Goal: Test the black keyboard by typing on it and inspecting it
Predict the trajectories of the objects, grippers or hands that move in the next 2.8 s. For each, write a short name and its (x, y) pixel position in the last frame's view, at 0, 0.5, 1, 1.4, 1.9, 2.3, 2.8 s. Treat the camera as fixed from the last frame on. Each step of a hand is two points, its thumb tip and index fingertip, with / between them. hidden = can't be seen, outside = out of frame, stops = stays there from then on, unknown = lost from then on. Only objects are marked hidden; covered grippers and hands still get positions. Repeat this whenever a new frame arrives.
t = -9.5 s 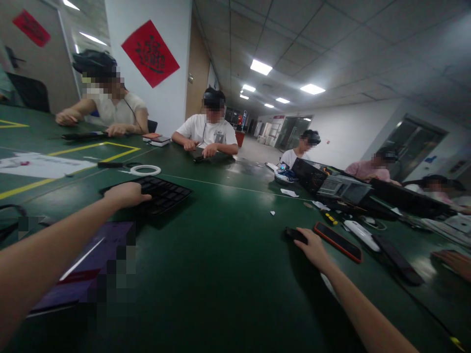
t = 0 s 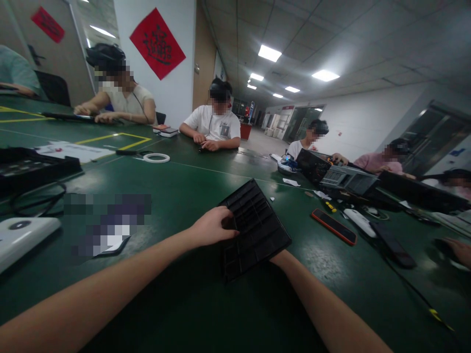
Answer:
black keyboard: (253, 229) (175, 172) (167, 176) (242, 206) (253, 226) stops
small black mouse-like device: hidden (294, 220) (295, 220) (261, 219) hidden hidden hidden
left hand: (239, 235)/(234, 225) (177, 175)/(162, 179) (172, 175)/(159, 174) (230, 206)/(227, 201) (241, 230)/(238, 217) (210, 212)/(210, 207) (235, 221)/(236, 221)
right hand: (249, 229)/(242, 219) (294, 223)/(294, 214) (295, 224)/(296, 214) (254, 224)/(250, 210) (254, 225)/(246, 217) (253, 226)/(245, 216) unknown

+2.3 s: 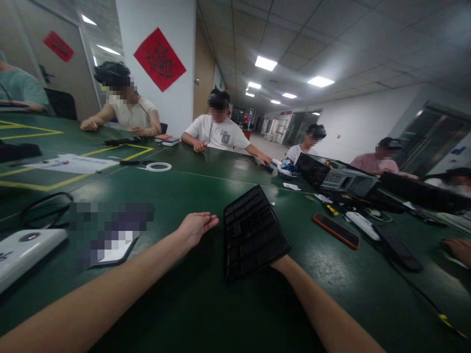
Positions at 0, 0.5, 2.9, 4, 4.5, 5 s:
black keyboard: (253, 232) (255, 234) (256, 234) (245, 222) (240, 216) (249, 236)
small black mouse-like device: hidden hidden hidden (293, 223) (260, 228) hidden
left hand: (212, 219)/(212, 214) (236, 228)/(237, 227) (243, 238)/(237, 228) unknown

